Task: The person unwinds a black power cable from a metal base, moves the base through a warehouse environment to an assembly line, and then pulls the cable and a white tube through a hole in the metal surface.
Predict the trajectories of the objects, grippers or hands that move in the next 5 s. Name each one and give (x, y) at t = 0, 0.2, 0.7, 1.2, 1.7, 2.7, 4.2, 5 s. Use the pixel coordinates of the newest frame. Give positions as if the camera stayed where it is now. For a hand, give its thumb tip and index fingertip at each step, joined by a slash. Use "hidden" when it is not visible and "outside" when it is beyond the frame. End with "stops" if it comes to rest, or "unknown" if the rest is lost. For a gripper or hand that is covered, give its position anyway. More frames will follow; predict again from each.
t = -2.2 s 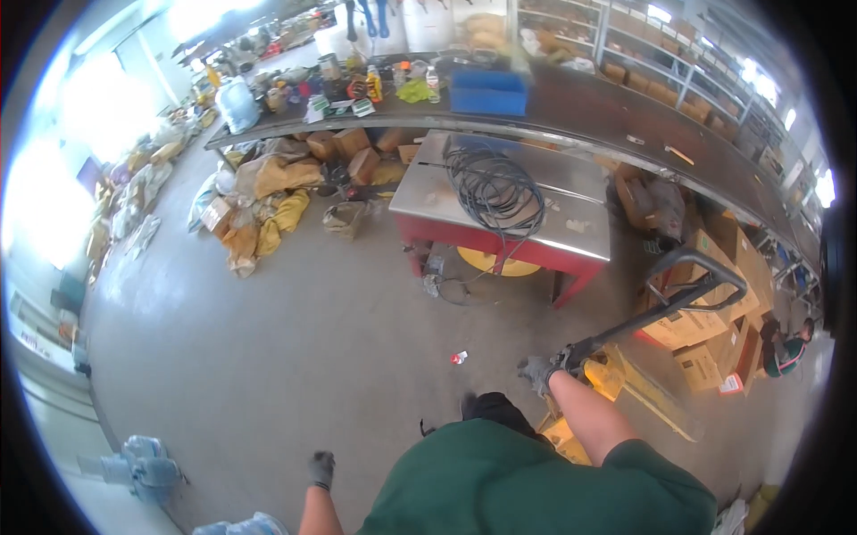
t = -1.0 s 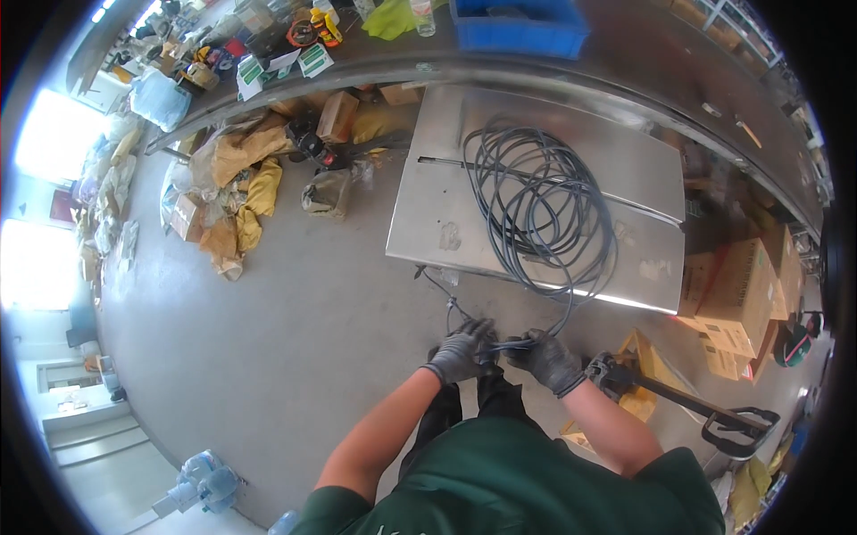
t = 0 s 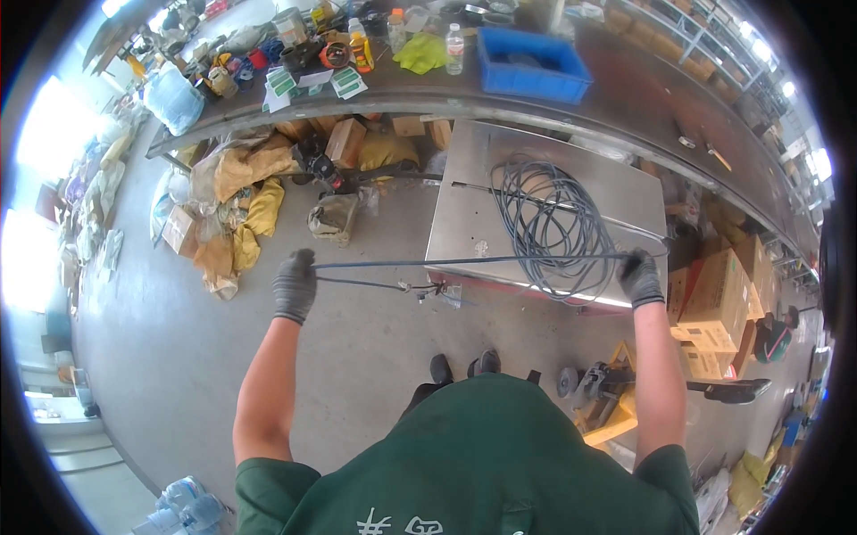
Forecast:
steel-topped red strapping machine: (549, 211) (549, 211) (549, 211) (549, 211) (549, 211) (549, 211) (554, 218) (540, 240)
coiled black power cable: (552, 225) (533, 219) (541, 225) (547, 231) (575, 239) (554, 221) stops
left hand: (307, 267)/(311, 256) (288, 283)/(288, 276) (455, 268)/(459, 273) (435, 336)/(436, 340) (537, 378)/(542, 373) (523, 235)/(521, 213) (512, 222)/(505, 211) (476, 221)/(469, 209)
right hand: (634, 245)/(633, 250) (608, 241)/(608, 249) (566, 295)/(562, 295) (553, 394)/(550, 388) (522, 366)/(522, 353) (644, 258)/(642, 247) (657, 263)/(657, 270) (635, 322)/(629, 332)

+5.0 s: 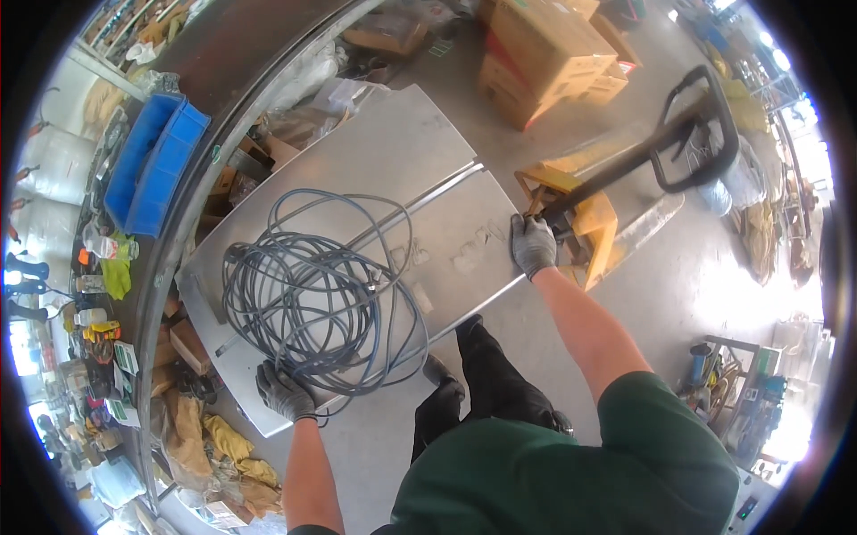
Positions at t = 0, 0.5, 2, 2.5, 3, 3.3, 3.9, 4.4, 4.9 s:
steel-topped red strapping machine: (351, 254) (371, 336) (402, 486) (395, 506) outside outside outside outside outside
white plastic strap: (446, 187) (446, 187) outside outside outside outside outside outside outside
left hand: (279, 375)/(265, 367) (315, 427)/(294, 417) outside outside outside outside outside outside outside
right hand: (516, 218)/(523, 228) (530, 396)/(533, 395) (641, 491)/(636, 480) (664, 469)/(662, 461) (595, 482)/(588, 470) outside outside outside outside

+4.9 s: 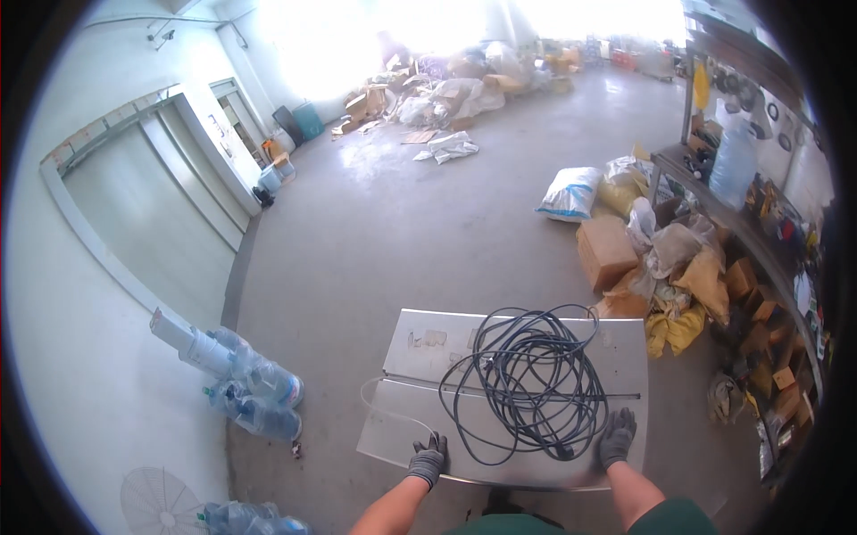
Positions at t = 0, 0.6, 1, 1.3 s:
steel-topped red strapping machine: (509, 393) (444, 254) (432, 208) (424, 170)
white plastic strap: (371, 407) (353, 246) (356, 202) (371, 162)
left hand: (435, 455)/(441, 438) (391, 288)/(399, 279) (390, 232)/(397, 227) (391, 187)/(399, 184)
right hand: (607, 428)/(615, 414) (533, 291)/(540, 283) (509, 241)/(518, 231) (489, 189)/(497, 182)

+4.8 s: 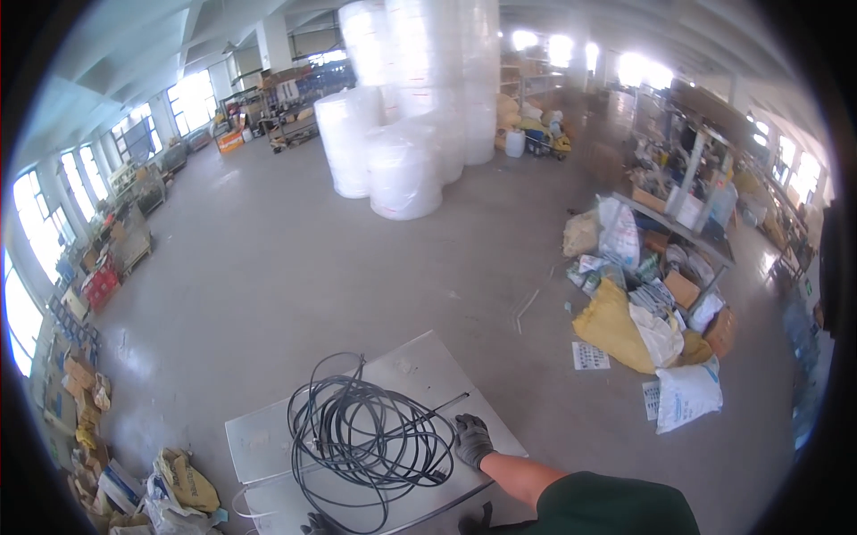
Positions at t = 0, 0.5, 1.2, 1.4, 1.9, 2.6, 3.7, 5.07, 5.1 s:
steel-topped red strapping machine: (368, 439) (275, 341) (226, 258) (217, 247) (215, 213) (216, 186) (232, 152) (267, 125) (268, 124)
white plastic strap: (238, 508) (178, 392) (168, 294) (164, 278) (172, 236) (180, 201) (203, 160) (242, 129) (243, 128)
left hand: outside/(318, 513) (247, 426)/(237, 403) (200, 308)/(201, 298) (197, 285)/(199, 281) (194, 240)/(196, 239) (196, 209)/(198, 205) (206, 167)/(203, 167) (245, 133)/(242, 133) (247, 132)/(243, 132)
right hand: (457, 437)/(456, 420) (335, 335)/(337, 324) (267, 248)/(270, 246) (258, 234)/(261, 233) (247, 205)/(251, 203) (239, 179)/(242, 179) (250, 149)/(252, 148) (281, 123)/(282, 123) (282, 122)/(283, 122)

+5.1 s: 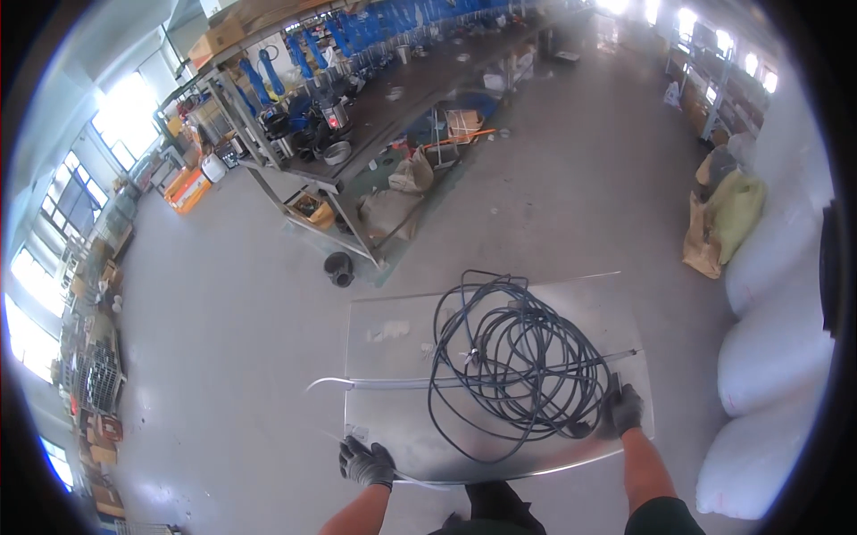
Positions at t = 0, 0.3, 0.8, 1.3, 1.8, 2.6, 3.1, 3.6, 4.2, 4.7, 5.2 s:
steel-topped red strapping machine: (495, 376) (509, 292) (531, 185) (556, 129) (573, 91) (594, 68) (600, 55) (603, 48) (611, 43) (614, 38) (615, 34)
white plastic strap: (311, 391) (344, 299) (401, 178) (455, 116) (497, 77) (541, 54) (553, 42) (565, 36) (580, 32) (586, 28) (589, 25)
left hand: (377, 445)/(345, 437) (401, 352)/(369, 344) (445, 204)/(422, 200) (489, 136)/(472, 133) (522, 93)/(509, 90) (558, 65)/(549, 62) (569, 51)/(561, 49) (579, 44)/(573, 42) (592, 39)/(588, 38) (595, 35)/(592, 33) (598, 31)/(593, 29)
right hand: (615, 392)/(621, 394) (624, 319)/(629, 324) (628, 225)/(634, 231) (626, 154)/(630, 160) (616, 119)/(623, 122) (627, 86)/(630, 89) (625, 68)/(628, 70) (629, 61)/(631, 62) (634, 53)/(636, 54) (631, 47)/(633, 48) (630, 42)/(631, 42)

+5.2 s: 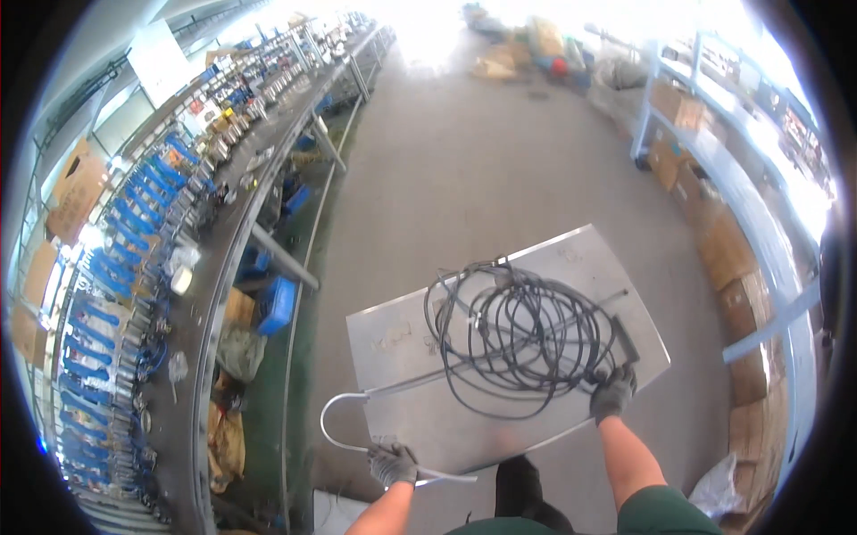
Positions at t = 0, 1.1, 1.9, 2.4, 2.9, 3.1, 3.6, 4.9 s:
steel-topped red strapping machine: (502, 354) (435, 112) (412, 69) (404, 53) (401, 43) (399, 40) (396, 34) (396, 22)
white plastic strap: (327, 435) (344, 135) (354, 80) (359, 62) (363, 50) (363, 46) (367, 38) (374, 26)
left hand: (395, 451)/(366, 449) (387, 144)/(376, 139) (384, 84)/(378, 82) (382, 64)/(378, 63) (382, 51)/(378, 50) (382, 47)/(379, 47) (383, 38)/(380, 38) (386, 25)/(384, 25)
right hand: (607, 382)/(615, 373) (485, 116)/(490, 113) (448, 67)/(452, 65) (433, 51)/(438, 50) (427, 41)/(430, 40) (424, 37)/(428, 36) (420, 30)/(423, 30) (414, 19)/(416, 18)

